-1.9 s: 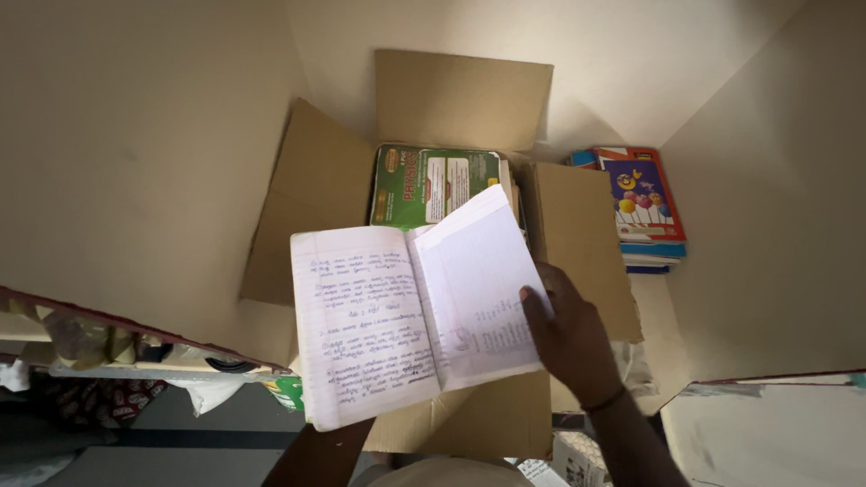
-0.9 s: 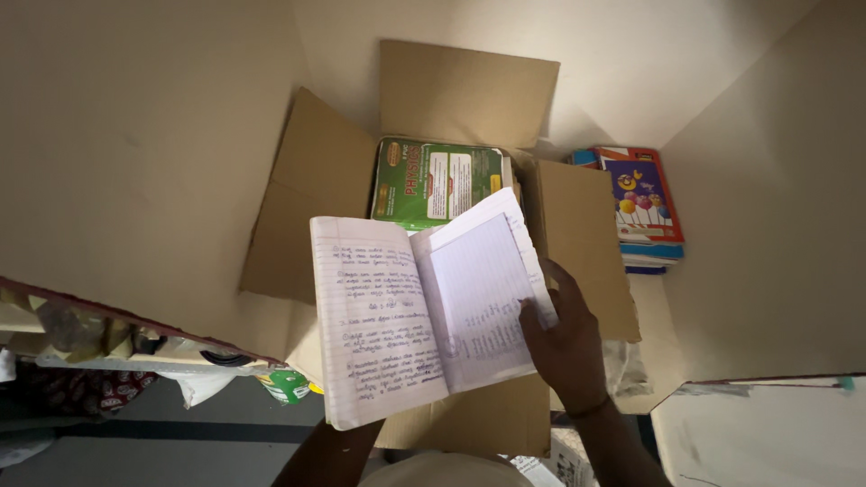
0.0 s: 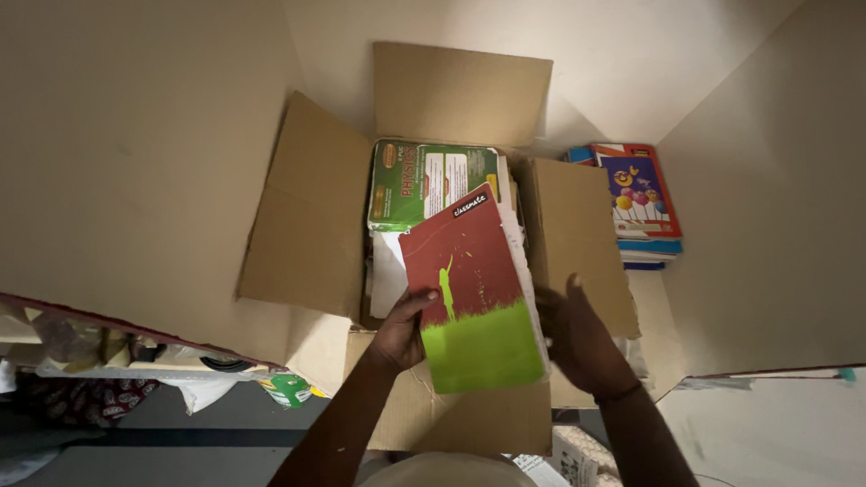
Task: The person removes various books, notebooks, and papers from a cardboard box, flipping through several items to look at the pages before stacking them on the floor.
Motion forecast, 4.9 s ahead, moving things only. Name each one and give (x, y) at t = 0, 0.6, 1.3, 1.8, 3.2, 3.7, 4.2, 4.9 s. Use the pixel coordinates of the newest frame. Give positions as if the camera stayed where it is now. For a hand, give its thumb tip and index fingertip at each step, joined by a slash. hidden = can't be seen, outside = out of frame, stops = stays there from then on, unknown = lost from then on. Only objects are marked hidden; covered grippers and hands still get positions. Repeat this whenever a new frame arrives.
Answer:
red and green notebook: (474, 294) (493, 287) (567, 271) (682, 201) (642, 194) stops
stack of handwritten ruled sheets: (387, 271) (387, 271) (387, 271) (387, 271) (387, 271) (439, 283) stops
left hand: (435, 295)/(448, 275) (460, 292)/(456, 257) (523, 275)/(514, 261) (539, 283)/(540, 282) (428, 289)/(421, 280) (392, 291)/(378, 266) (381, 304)/(374, 272) (379, 300)/(375, 270)
right hand: (573, 278)/(518, 283) (538, 318)/(530, 288) (610, 309)/(610, 291) (714, 223)/(716, 206) (592, 257)/(604, 242) (503, 278)/(509, 276) (499, 273)/(508, 260) (496, 291)/(496, 277)

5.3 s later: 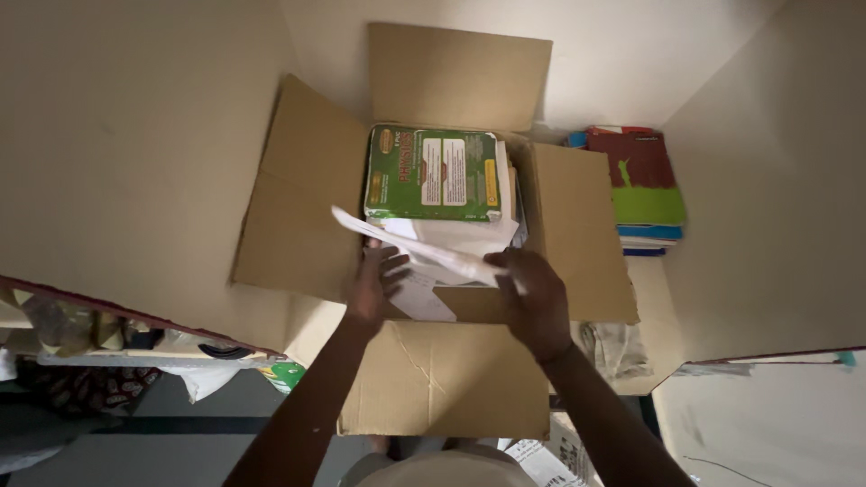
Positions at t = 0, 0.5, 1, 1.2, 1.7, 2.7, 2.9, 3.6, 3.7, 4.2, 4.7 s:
stack of handwritten ruled sheets: (430, 253) (420, 257) (449, 278) (458, 272) (454, 266) (468, 278) (462, 280) (461, 280) (461, 280) (460, 289) (475, 264)
left hand: (373, 250)/(396, 253) (336, 233)/(410, 205) (377, 269)/(416, 259) (419, 278)/(417, 250) (457, 250)/(461, 244) (459, 267)/(456, 265) (442, 263)/(446, 260) (421, 253)/(431, 257) (418, 251)/(430, 259) (410, 270)/(417, 245) (424, 244)/(424, 234)
right hand: (499, 274)/(494, 258) (435, 358)/(438, 327) (503, 287)/(498, 267) (491, 292)/(494, 257) (450, 312)/(472, 249) (472, 314)/(482, 280) (480, 324)/(476, 300) (525, 305)/(493, 289) (526, 298)/(497, 295) (535, 298)/(506, 294) (522, 330)/(530, 296)

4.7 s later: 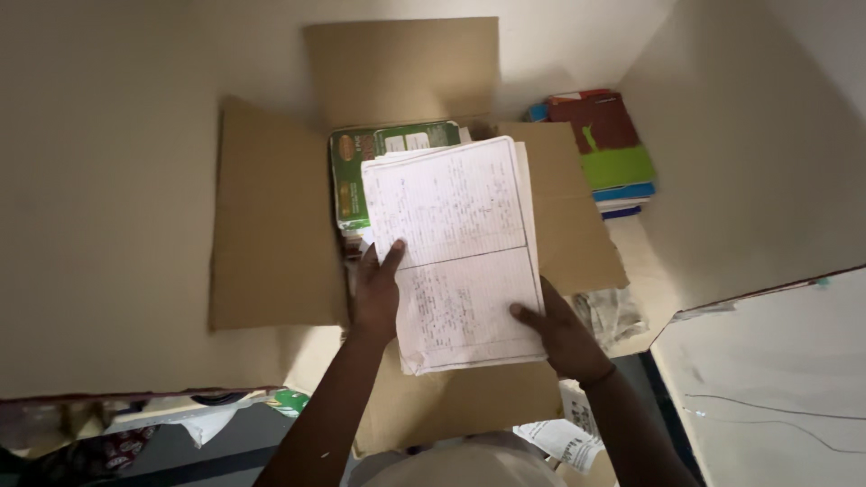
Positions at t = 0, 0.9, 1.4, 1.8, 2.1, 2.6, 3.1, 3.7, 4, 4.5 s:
stack of handwritten ruled sheets: (455, 257) (550, 254) (574, 232) (607, 219) (627, 221) (737, 199) (739, 179) (619, 147) (608, 137) (609, 134)
open cardboard box: (421, 223) (421, 223) (421, 223) (421, 223) (421, 223) (421, 223) (441, 214) (450, 212) (439, 211) (432, 216)
left hand: (400, 246)/(400, 234) (459, 208)/(451, 175) (465, 181)/(470, 173) (493, 171)/(500, 167) (511, 164)/(518, 168) (591, 254)/(591, 246) (571, 280)/(594, 230) (572, 297)/(583, 238) (562, 300)/(566, 258) (476, 284)/(461, 259)
right hand: (514, 313)/(516, 277) (640, 286)/(614, 266) (607, 289)/(599, 277) (651, 280)/(637, 265) (665, 280)/(659, 271) (739, 263)/(753, 245) (734, 246)/(724, 259) (615, 186)/(600, 181) (637, 178)/(611, 182) (599, 220)/(604, 210)

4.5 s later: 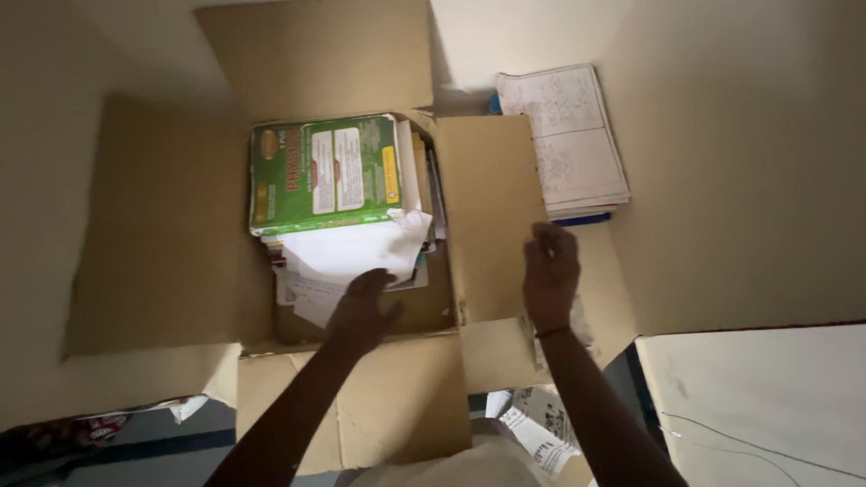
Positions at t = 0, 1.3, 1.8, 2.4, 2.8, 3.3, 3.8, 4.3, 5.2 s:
folded white papers: (352, 252) (360, 271) (352, 293) (359, 300) (360, 299) (362, 296) (364, 296) (370, 298) (359, 287)
left hand: (402, 305)/(389, 276) (328, 280)/(328, 267) (318, 295)/(312, 276) (322, 292)/(325, 277) (316, 288)/(328, 275) (318, 290)/(320, 271) (315, 285)/(323, 279) (321, 287)/(319, 281) (308, 279)/(314, 279)
right hand: (531, 243)/(539, 230) (409, 305)/(420, 295) (395, 319)/(408, 301) (407, 319)/(411, 307) (412, 320)/(411, 307) (413, 317)/(412, 307) (414, 315)/(416, 304) (420, 302)/(440, 295) (422, 302)/(440, 294)

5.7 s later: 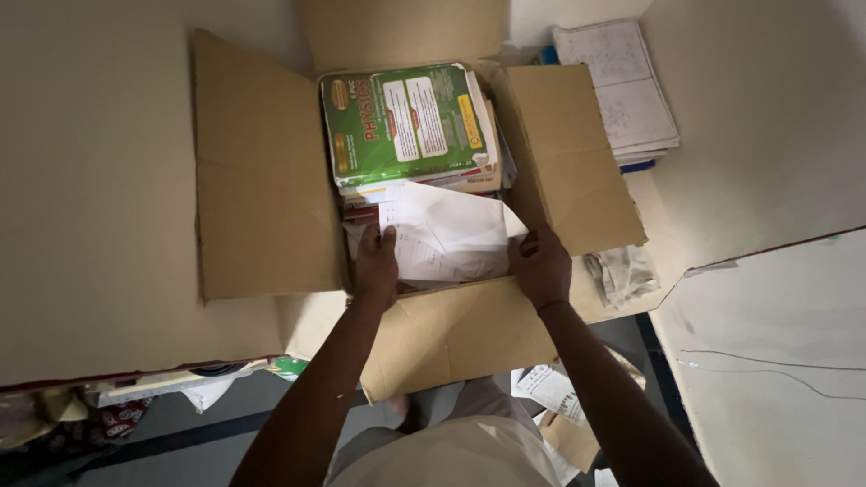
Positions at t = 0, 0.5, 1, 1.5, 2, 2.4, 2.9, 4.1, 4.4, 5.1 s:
folded white papers: (448, 233) (446, 232) (447, 232) (461, 224) (485, 232) (572, 142) (679, 122) (634, 86) stops
left hand: (392, 232)/(392, 230) (390, 230)/(391, 226) (386, 230)/(380, 217) (387, 231)/(386, 226) (399, 237)/(403, 231) (418, 212)/(404, 199) (424, 243)/(413, 230) (381, 224)/(373, 215) (402, 192)/(400, 176) (402, 186)/(392, 168)
right hand: (511, 244)/(526, 240) (510, 239)/(525, 240) (512, 239)/(525, 236) (519, 223)/(523, 224) (548, 223)/(551, 215) (598, 198)/(609, 186) (667, 168)/(683, 169) (519, 231)/(518, 223) (512, 235)/(512, 231) (513, 230)/(514, 229)

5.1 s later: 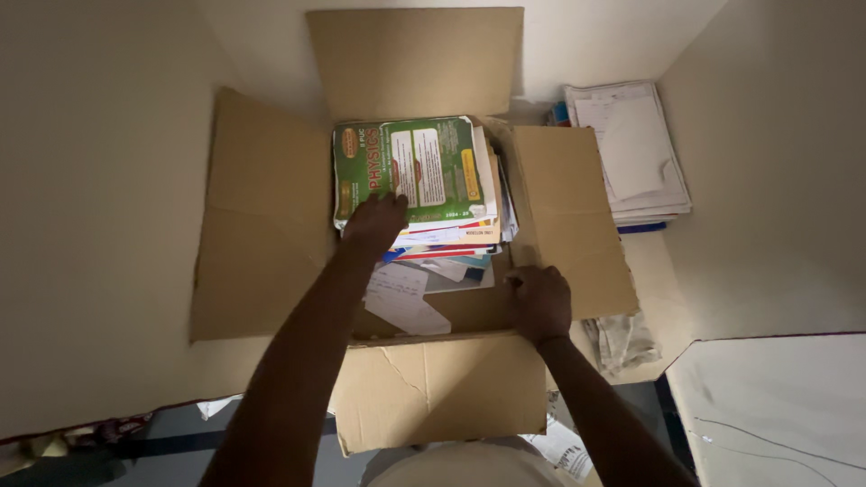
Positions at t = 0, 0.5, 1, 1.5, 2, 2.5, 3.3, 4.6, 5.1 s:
green physics textbook: (409, 170) (406, 169) (404, 161) (427, 160) (491, 228) (478, 256) (487, 214) (501, 282) (523, 284)
left hand: (404, 226)/(396, 208) (397, 212)/(401, 196) (402, 199)/(406, 183) (402, 156)/(381, 144) (525, 317)/(521, 266) (460, 249)/(455, 203) (394, 185)/(413, 191) (454, 292)/(463, 262) (474, 297)/(480, 287)
right hand: (508, 282)/(509, 280) (508, 284)/(509, 280) (511, 283)/(513, 280) (492, 281)/(497, 269) (523, 243)/(497, 234) (516, 278)/(491, 247) (489, 273)/(482, 244) (521, 274)/(489, 246) (538, 295)/(508, 261)

